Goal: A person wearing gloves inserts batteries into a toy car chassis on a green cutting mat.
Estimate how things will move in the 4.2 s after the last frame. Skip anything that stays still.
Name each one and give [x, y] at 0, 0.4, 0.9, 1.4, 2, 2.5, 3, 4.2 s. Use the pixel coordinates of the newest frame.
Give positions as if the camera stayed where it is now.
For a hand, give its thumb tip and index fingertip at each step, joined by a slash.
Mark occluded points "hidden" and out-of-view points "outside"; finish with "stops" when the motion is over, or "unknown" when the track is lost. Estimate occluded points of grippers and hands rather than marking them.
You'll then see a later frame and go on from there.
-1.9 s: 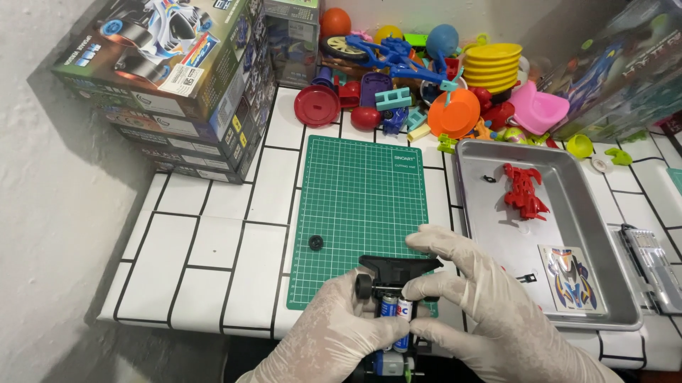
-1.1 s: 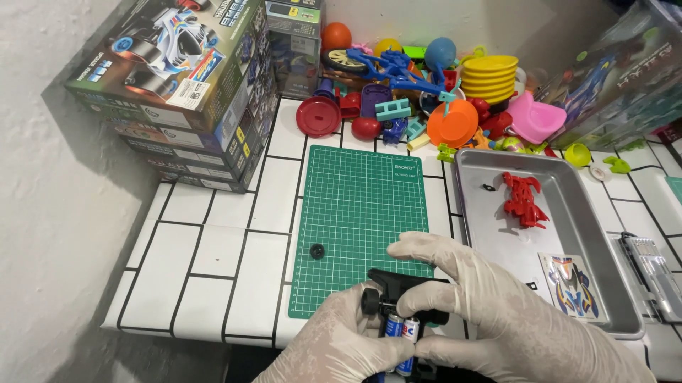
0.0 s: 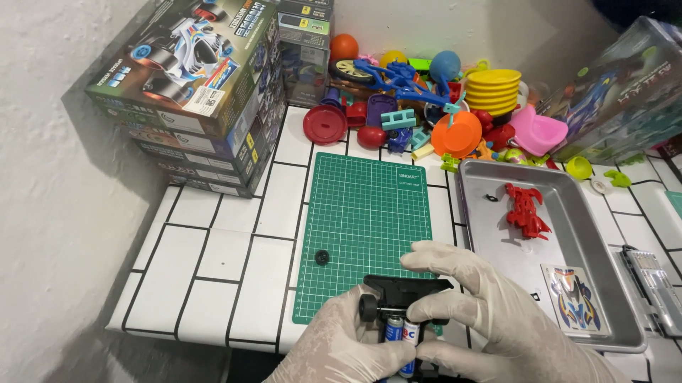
black toy car chassis: [402, 327] [400, 323] [403, 329] [400, 330] [402, 336] [395, 315] [392, 300] [399, 308]
blue and white AA battery: [409, 340] [408, 338] [410, 342] [407, 342] [409, 349] [403, 322] [400, 304] [407, 316]
left hand: [415, 338]/[419, 304] [417, 335]/[419, 299] [416, 342]/[419, 313] [409, 342]/[407, 316] [414, 352]/[417, 314] [404, 326]/[404, 291] [404, 307]/[406, 281] [410, 321]/[369, 230]
right hand: [417, 347]/[413, 315] [415, 346]/[410, 318] [430, 319]/[413, 321] [416, 319]/[413, 314] [413, 329]/[417, 329] [407, 298]/[414, 295] [409, 291]/[410, 282] [416, 298]/[411, 295]

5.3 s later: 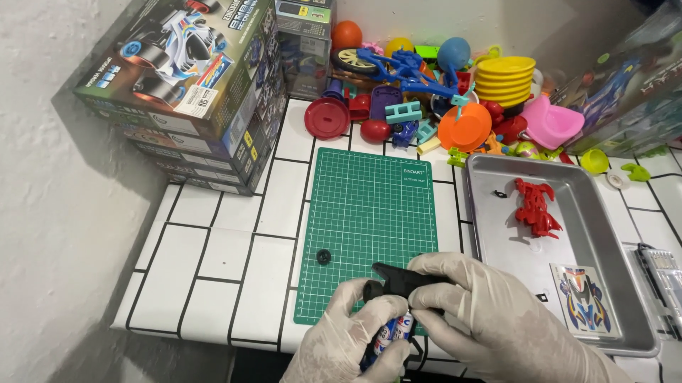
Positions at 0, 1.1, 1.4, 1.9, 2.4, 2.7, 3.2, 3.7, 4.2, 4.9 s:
black toy car chassis: [395, 319] [383, 313] [382, 313] [381, 311] [375, 305] [373, 301] [378, 298] [393, 310] [396, 316] [390, 302]
blue and white AA battery: [402, 330] [389, 317] [388, 316] [388, 314] [382, 304] [380, 300] [384, 295] [400, 310] [405, 322] [399, 305]
left hand: [406, 346]/[411, 305] [398, 325]/[396, 292] [395, 324]/[392, 295] [395, 323]/[388, 293] [386, 319]/[382, 287] [382, 313]/[379, 280] [385, 309]/[331, 226] [405, 322]/[383, 286] [409, 333]/[391, 284] [403, 320]/[389, 278]
right hand: [419, 309]/[412, 302] [419, 304]/[412, 307] [406, 300]/[403, 294] [402, 297]/[402, 294] [434, 295]/[429, 301] [449, 302]/[446, 286] [459, 310]/[453, 297] [451, 330]/[456, 323] [418, 342]/[424, 354] [413, 332]/[412, 336]

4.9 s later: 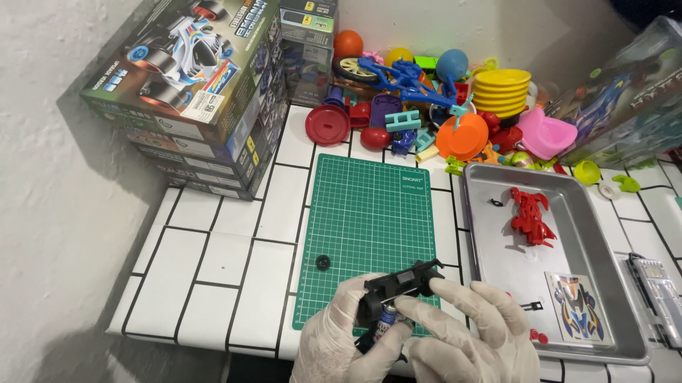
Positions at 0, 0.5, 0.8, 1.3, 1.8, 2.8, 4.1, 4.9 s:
black toy car chassis: [392, 309] [389, 308] [391, 301] [393, 296] [392, 296] [383, 298] stops
blue and white AA battery: [400, 311] [397, 301] [398, 298] [399, 295] [396, 293] [388, 295] stops
left hand: [406, 326]/[391, 284] [402, 315]/[390, 282] [387, 275]/[385, 262] [380, 280]/[384, 266] [381, 275]/[387, 272] [377, 266]/[377, 279] [381, 273]/[379, 283] [375, 273]/[384, 254]
right hand: [416, 338]/[414, 342] [417, 307]/[419, 298] [406, 288]/[404, 283] [416, 276]/[410, 270] [408, 290]/[405, 283] [399, 296]/[392, 294] [413, 283]/[409, 281] [393, 297]/[389, 292]

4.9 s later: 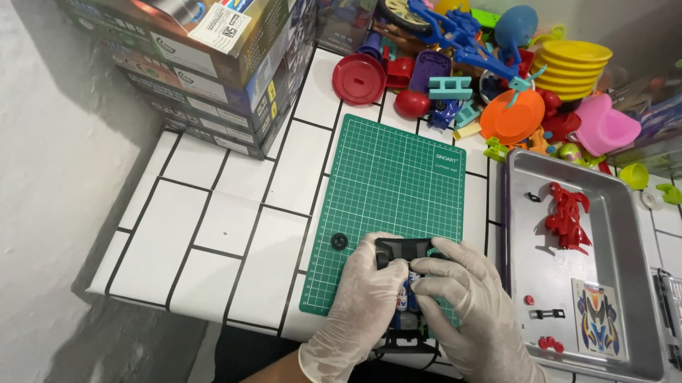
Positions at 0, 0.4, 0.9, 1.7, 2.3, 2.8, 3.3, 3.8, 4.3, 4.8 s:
black toy car chassis: [406, 294] [403, 295] [404, 295] [403, 299] [405, 294] [413, 287] [427, 303] [433, 310] [441, 308] [441, 307]
blue and white AA battery: [413, 290] [410, 293] [410, 294] [409, 303] [410, 299] [423, 281] [435, 301] [440, 311] [450, 313] [452, 312]
left hand: [402, 265]/[412, 243] [404, 272]/[405, 241] [400, 271]/[402, 239] [403, 277]/[408, 246] [406, 274]/[413, 243] [424, 287]/[412, 228] [440, 309]/[434, 290] [441, 317]/[430, 249] [458, 330]/[444, 327] [463, 324]/[451, 290]
right hand: [419, 294]/[416, 289] [421, 282]/[416, 274] [420, 272]/[423, 244] [418, 281]/[411, 284] [413, 276]/[405, 255] [426, 273]/[430, 266] [437, 291]/[427, 275] [443, 302]/[427, 279] [455, 303]/[436, 262] [460, 297]/[444, 271]

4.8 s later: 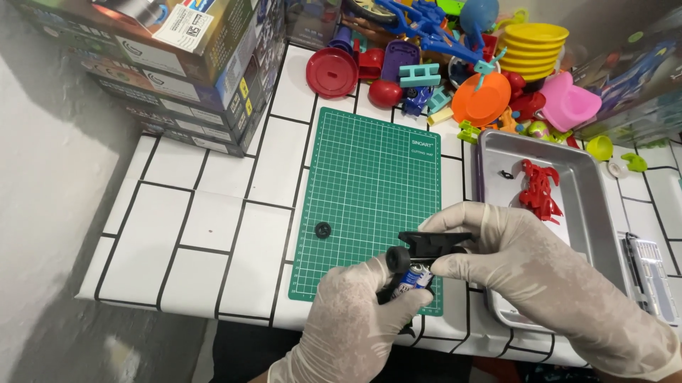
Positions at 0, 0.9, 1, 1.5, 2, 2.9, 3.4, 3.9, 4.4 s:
black toy car chassis: [413, 277] [418, 280] [418, 280] [421, 279] [410, 290] [410, 286] [407, 285] [404, 282] [412, 300]
blue and white AA battery: [423, 280] [425, 287] [424, 287] [429, 286] [417, 296] [414, 295] [411, 294] [412, 285] [418, 313]
left hand: [431, 288]/[423, 261] [429, 305]/[417, 257] [429, 305]/[413, 260] [438, 305]/[441, 288] [429, 315]/[429, 278] [421, 314]/[404, 270] [419, 308]/[405, 270] [422, 302]/[405, 258] [433, 318]/[432, 285]
right hand: [429, 266]/[415, 243] [428, 275]/[410, 276] [426, 274]/[412, 277] [433, 265]/[396, 259] [440, 289]/[419, 259] [427, 279]/[406, 267] [422, 281]/[403, 273] [422, 280]/[396, 266] [419, 297]/[428, 310]

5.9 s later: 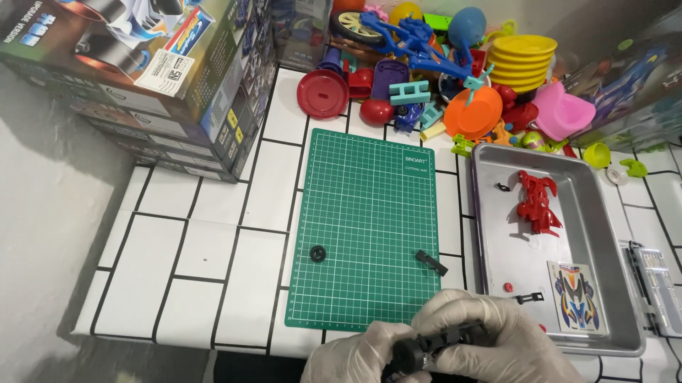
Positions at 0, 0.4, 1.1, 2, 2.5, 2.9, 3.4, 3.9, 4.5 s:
black toy car chassis: [428, 349] [419, 336] [410, 317] [409, 312] [405, 311] [396, 295] [375, 261] [379, 264] [392, 275]
blue and white AA battery: hidden hidden hidden hidden hidden [405, 295] [382, 247] [389, 256] [517, 261]
left hand: [424, 356]/[415, 341] [407, 347]/[409, 334] [414, 349]/[392, 322] [413, 345]/[409, 310] [411, 341]/[407, 300] [411, 308]/[416, 295] [389, 255]/[387, 240] [382, 251]/[395, 241] [390, 254]/[400, 229]
right hand: [436, 356]/[422, 340] [429, 342]/[421, 312] [414, 325]/[402, 310] [410, 323]/[408, 322] [405, 317]/[424, 323] [410, 288]/[394, 281] [390, 274]/[394, 227] [387, 269]/[398, 245] [516, 248]/[513, 243]

